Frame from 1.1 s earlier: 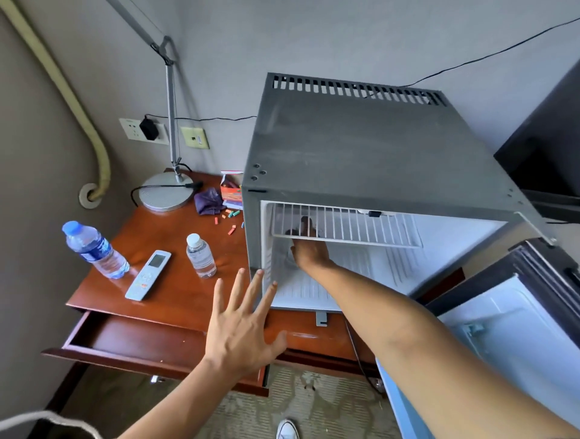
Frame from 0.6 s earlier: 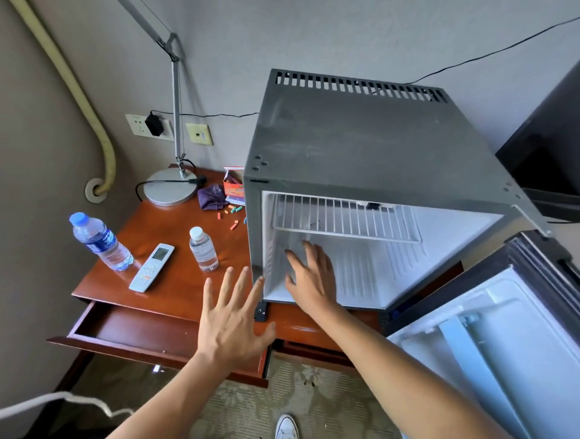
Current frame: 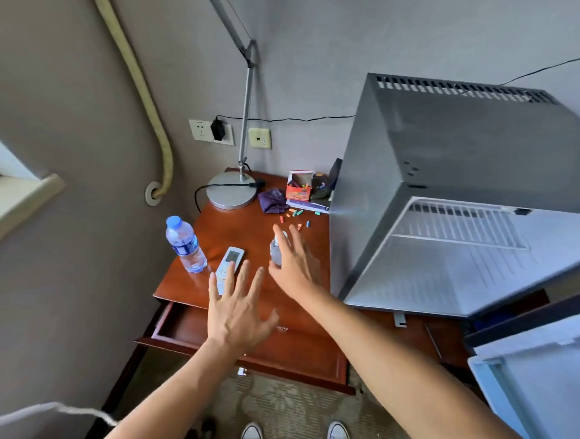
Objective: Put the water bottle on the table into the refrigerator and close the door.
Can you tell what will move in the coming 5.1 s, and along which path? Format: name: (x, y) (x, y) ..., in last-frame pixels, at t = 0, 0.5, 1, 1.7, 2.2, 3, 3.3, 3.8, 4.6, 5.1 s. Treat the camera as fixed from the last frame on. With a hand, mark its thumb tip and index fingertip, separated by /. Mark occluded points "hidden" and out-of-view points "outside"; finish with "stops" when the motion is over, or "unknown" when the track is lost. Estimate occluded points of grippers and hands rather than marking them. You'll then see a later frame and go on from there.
small clear bottle with white cap: (277, 250) (290, 280) (410, 302) (408, 248) stops
water bottle with blue cap and label: (187, 245) (187, 245) (187, 245) (187, 245) (187, 245) (187, 245) (187, 251) (332, 309) (442, 254) (448, 257)
left hand: (277, 313)/(260, 272) (284, 335)/(280, 290) (392, 360)/(394, 309) (411, 314)/(407, 270) (379, 354)/(377, 309) (178, 337)/(154, 293) (174, 334)/(155, 290) (305, 359)/(308, 309) (426, 318)/(425, 274) (435, 327)/(433, 277)
right hand: (273, 261)/(278, 225) (281, 284)/(299, 259) (402, 300)/(425, 289) (399, 248)/(421, 232) (387, 311)/(399, 285) (157, 258)/(157, 218) (179, 248)/(172, 243) (322, 318)/(335, 291) (443, 249)/(466, 236) (429, 277)/(459, 261)

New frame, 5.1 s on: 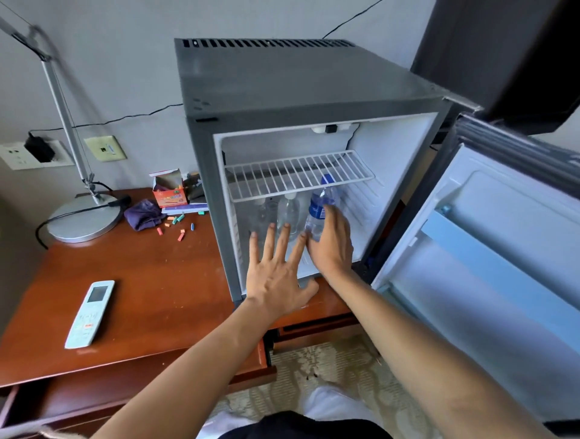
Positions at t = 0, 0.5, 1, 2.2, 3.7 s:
mini refrigerator door: (489, 267) (489, 267) (467, 271) (322, 246) (298, 235)
left hand: (316, 276)/(303, 229) (323, 298)/(306, 230) (575, 435)/(503, 316) (387, 274)/(301, 187) (277, 165)/(247, 95)
right hand: (305, 232)/(325, 207) (325, 259)/(340, 219) outside (367, 213)/(356, 141) (393, 105)/(403, 88)

